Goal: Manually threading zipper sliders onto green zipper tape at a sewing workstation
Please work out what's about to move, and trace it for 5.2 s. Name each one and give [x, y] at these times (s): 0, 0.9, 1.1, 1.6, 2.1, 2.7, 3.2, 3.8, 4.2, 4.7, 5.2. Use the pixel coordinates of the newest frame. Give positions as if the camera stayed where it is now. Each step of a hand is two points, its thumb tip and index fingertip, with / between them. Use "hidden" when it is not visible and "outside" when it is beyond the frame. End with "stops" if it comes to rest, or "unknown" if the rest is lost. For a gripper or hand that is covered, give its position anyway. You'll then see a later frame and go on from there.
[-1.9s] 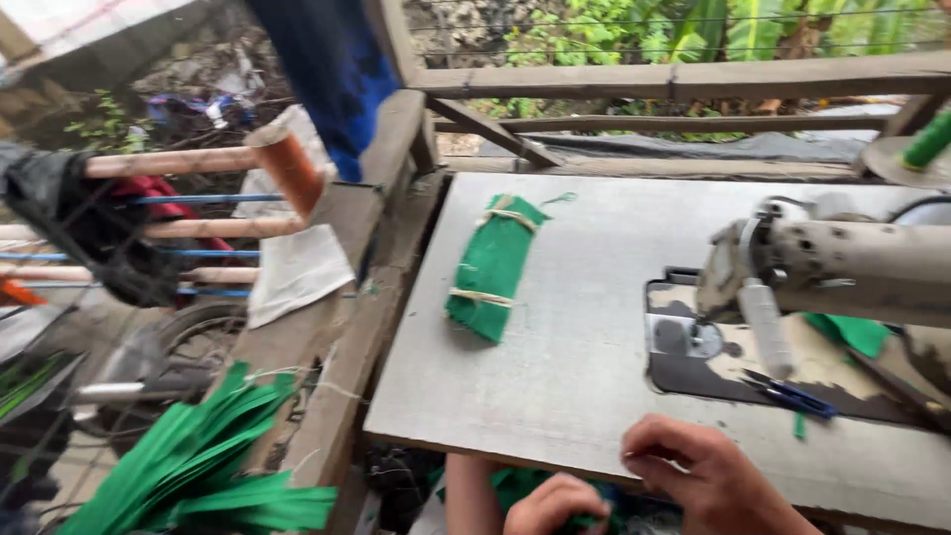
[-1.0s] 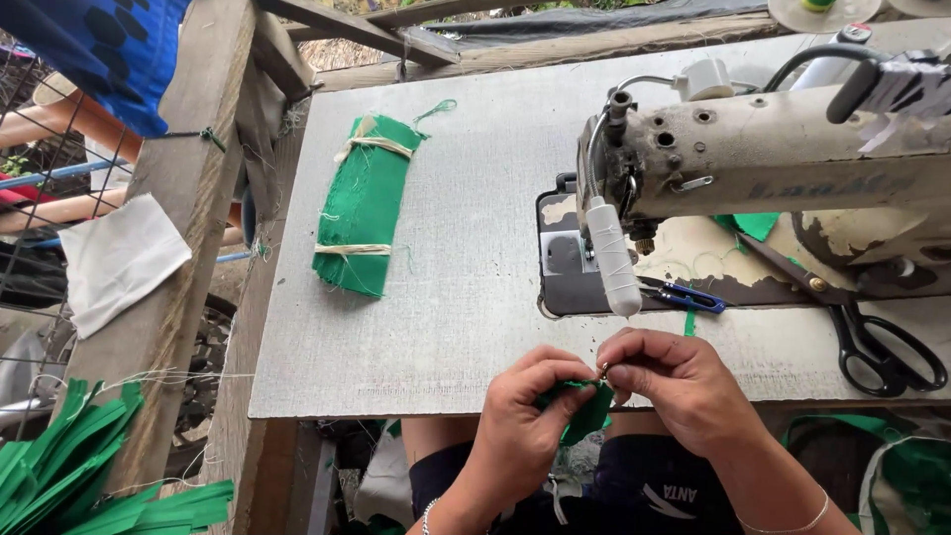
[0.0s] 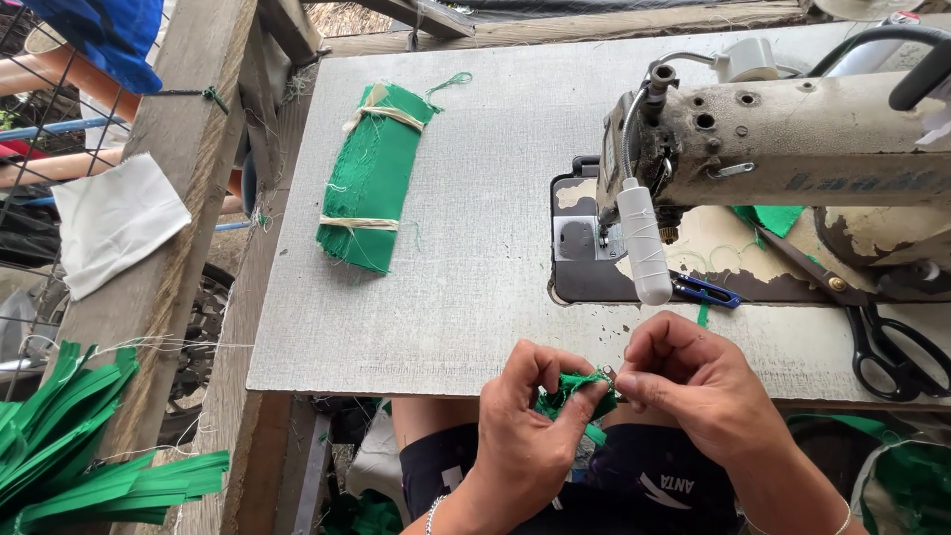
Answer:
green zipper tape piece: [580, 398] [585, 397] [585, 396] [586, 399] [590, 402] [592, 402] [590, 403] [574, 387] [551, 387] [552, 396] [564, 414]
small metal zipper slider: [609, 376] [604, 376] [603, 376] [603, 376] [600, 377] [601, 378] [601, 381] [576, 359] [549, 355] [542, 359] [545, 371]
left hand: [601, 386]/[555, 398] [597, 386]/[547, 409] [595, 385]/[545, 407] [598, 386]/[555, 410] [599, 390]/[544, 416] [599, 391]/[540, 415] [600, 389]/[541, 413] [577, 365]/[571, 366] [542, 363]/[537, 367] [537, 368]/[531, 374] [542, 378]/[529, 379]
right hand: [619, 383]/[632, 367] [610, 377]/[627, 367] [609, 376]/[626, 369] [608, 376]/[626, 371] [609, 378]/[622, 376] [611, 377]/[631, 367] [608, 382]/[626, 373] [587, 357]/[591, 361] [563, 374]/[558, 373] [558, 385]/[553, 363] [562, 381]/[573, 394]

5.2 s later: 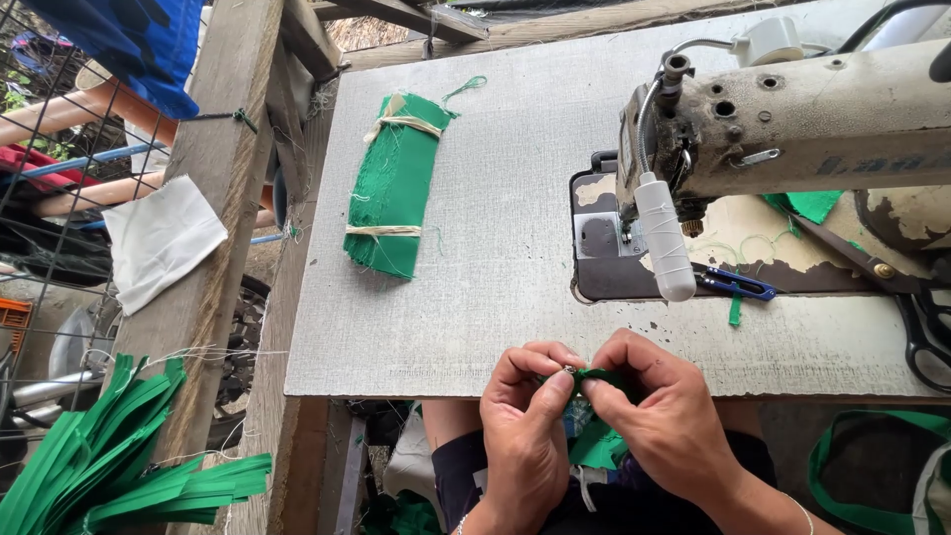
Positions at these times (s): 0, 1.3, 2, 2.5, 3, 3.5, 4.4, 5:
green zipper tape piece: [593, 413] [582, 404] [587, 408] [591, 416] [585, 415] [580, 400] [572, 408] [573, 415]
left hand: [568, 377]/[555, 379] [566, 380]/[554, 374] [579, 378]/[575, 373] [577, 380]/[582, 376] [583, 384]/[581, 371] [573, 378]/[572, 373] [567, 378]/[568, 379] [560, 383]/[558, 386]
right hand: [590, 379]/[601, 393] [589, 382]/[581, 381] [590, 382]/[588, 375] [596, 389]/[593, 381] [599, 376]/[585, 368] [593, 378]/[588, 379] [582, 382]/[580, 388] [586, 387]/[561, 375]

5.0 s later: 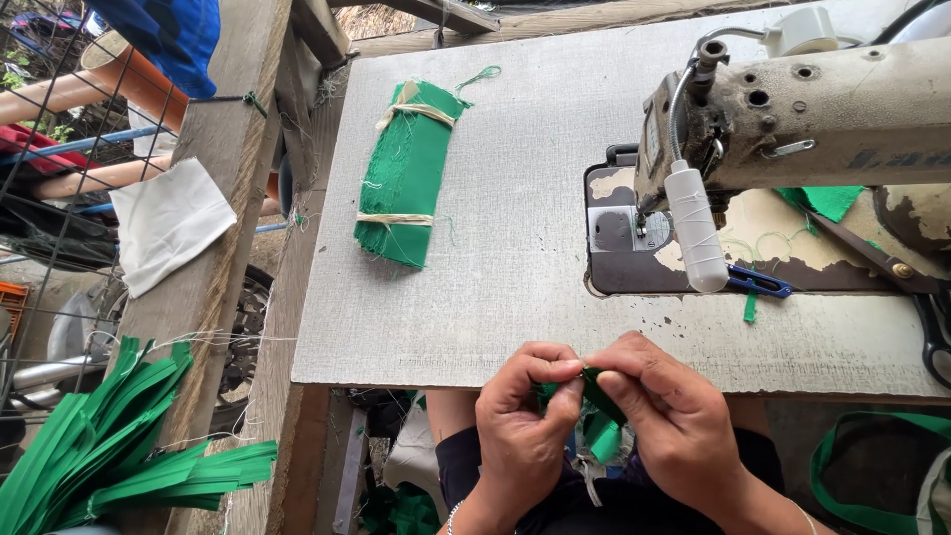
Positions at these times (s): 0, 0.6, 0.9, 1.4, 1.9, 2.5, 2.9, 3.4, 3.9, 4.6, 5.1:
green zipper tape piece: [593, 407] [594, 399] [599, 403] [601, 407] [600, 404] [600, 406] [602, 412] [601, 416] [600, 420] stops
small metal zipper slider: [587, 366] [580, 365] [582, 367] [585, 372] [583, 367] [584, 376] [582, 375] [585, 385] [587, 390] [590, 398] [594, 393]
left hand: [579, 376]/[578, 378] [572, 375]/[579, 371] [573, 379]/[580, 369] [580, 383]/[588, 379] [567, 377]/[587, 366] [581, 380]/[579, 377] [576, 380]/[579, 377] [579, 388]/[576, 383] [576, 394]/[578, 394] [579, 392]/[582, 398] [578, 390]/[590, 389]
right hand: [607, 380]/[581, 367] [597, 384]/[593, 385] [593, 382]/[594, 377] [597, 384]/[593, 378] [600, 369]/[591, 378] [597, 381]/[596, 390] [601, 389]/[601, 394] [607, 390]/[608, 396] [605, 395]/[604, 400] stops

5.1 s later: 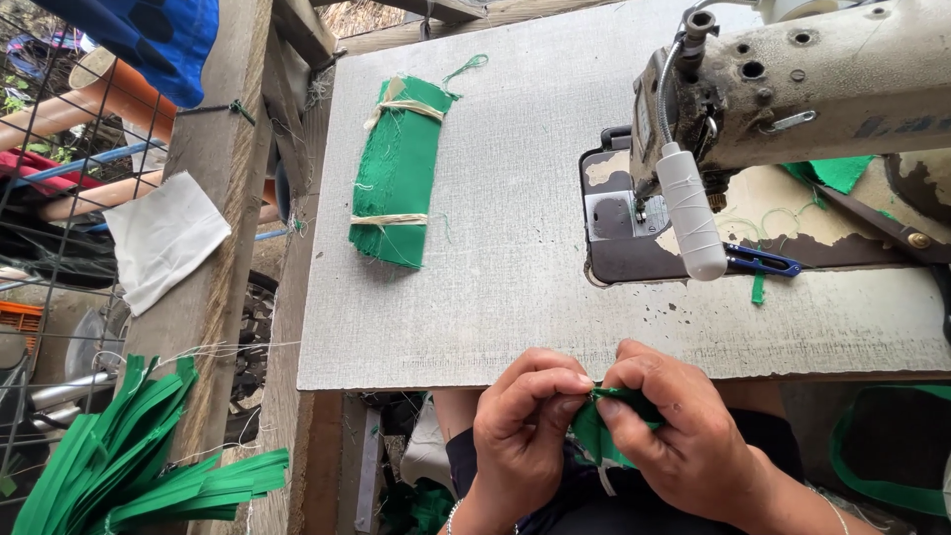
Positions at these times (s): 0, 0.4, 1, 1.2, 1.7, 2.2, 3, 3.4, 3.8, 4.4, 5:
green zipper tape piece: [600, 425] [603, 426] [597, 427] [600, 408] [582, 386] [586, 383] [586, 385] [586, 396] [584, 390] [577, 392] [595, 383]
small metal zipper slider: [593, 394] [599, 389] [591, 366] [589, 360] [585, 346] [583, 344] hidden hidden hidden hidden [622, 352]
left hand: [576, 391]/[588, 389] [579, 389]/[595, 387] [577, 390]/[589, 381] [594, 398]/[595, 365] [570, 359]/[581, 348] [577, 361]/[582, 349] [573, 385]/[583, 384] [576, 427]/[581, 420] [552, 446]/[551, 440] [588, 384]/[562, 365] [595, 368]/[592, 362]
right hand: [606, 399]/[612, 401] [611, 396]/[614, 404] [600, 386]/[600, 392] [604, 370]/[608, 375] [608, 353]/[598, 342] [598, 355]/[587, 356] [608, 382]/[585, 372] [595, 438]/[593, 398] [601, 414]/[595, 391] [606, 382]/[584, 368] [626, 358]/[623, 351]

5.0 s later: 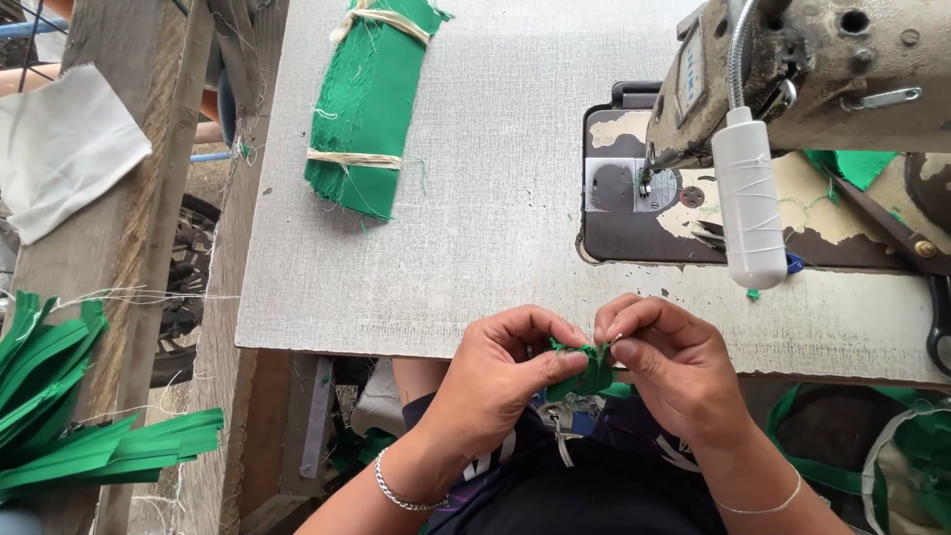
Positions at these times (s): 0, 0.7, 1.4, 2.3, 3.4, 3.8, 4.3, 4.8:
green zipper tape piece: [581, 372] [585, 369] [593, 375] [583, 362] [602, 356] [610, 350] [619, 365] [623, 362]
small metal zipper slider: [614, 340] [592, 336] [606, 342] [606, 346] [627, 334] [655, 334] [656, 339] [680, 349]
left hand: [584, 357]/[581, 349] [575, 352]/[568, 350] [572, 353]/[572, 361] [595, 358]/[608, 342] [610, 353]/[609, 350] [615, 350]/[613, 347] [627, 368]/[609, 370] [634, 356]/[631, 351]
right hand: [618, 347]/[615, 340] [602, 346]/[608, 340] [609, 353]/[622, 358] [614, 360]/[619, 358] [634, 348]/[644, 348] [669, 341]/[675, 332] [667, 344]/[670, 333] [691, 354]/[697, 348]

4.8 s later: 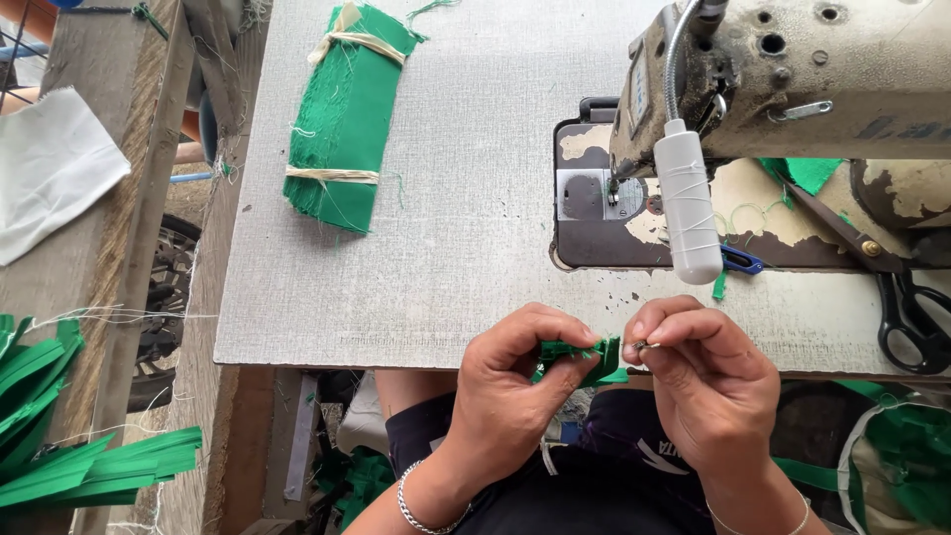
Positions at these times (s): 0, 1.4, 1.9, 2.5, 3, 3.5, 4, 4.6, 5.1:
green zipper tape piece: [585, 360] [550, 380] [543, 355] [540, 364] [545, 372] [550, 377] [550, 376] [547, 368] [547, 365]
small metal zipper slider: [640, 346] [569, 359] [564, 335] [574, 342] [574, 349] [580, 359] [579, 355] [576, 346] [573, 343]
left hand: [596, 354]/[592, 349] [557, 365]/[553, 366] [549, 348]/[541, 349] [552, 357]/[550, 351] [543, 360]/[553, 356] [543, 365]/[555, 362] [541, 366]/[553, 362] [546, 358]/[551, 355] [544, 356]/[548, 349]
right hand: [651, 351]/[655, 345] [571, 357]/[580, 356] [577, 349]/[574, 352] [590, 332]/[586, 346] [579, 341]/[589, 358] [582, 341]/[591, 365] [585, 342]/[595, 363] [580, 336]/[591, 358] [580, 332]/[591, 354]

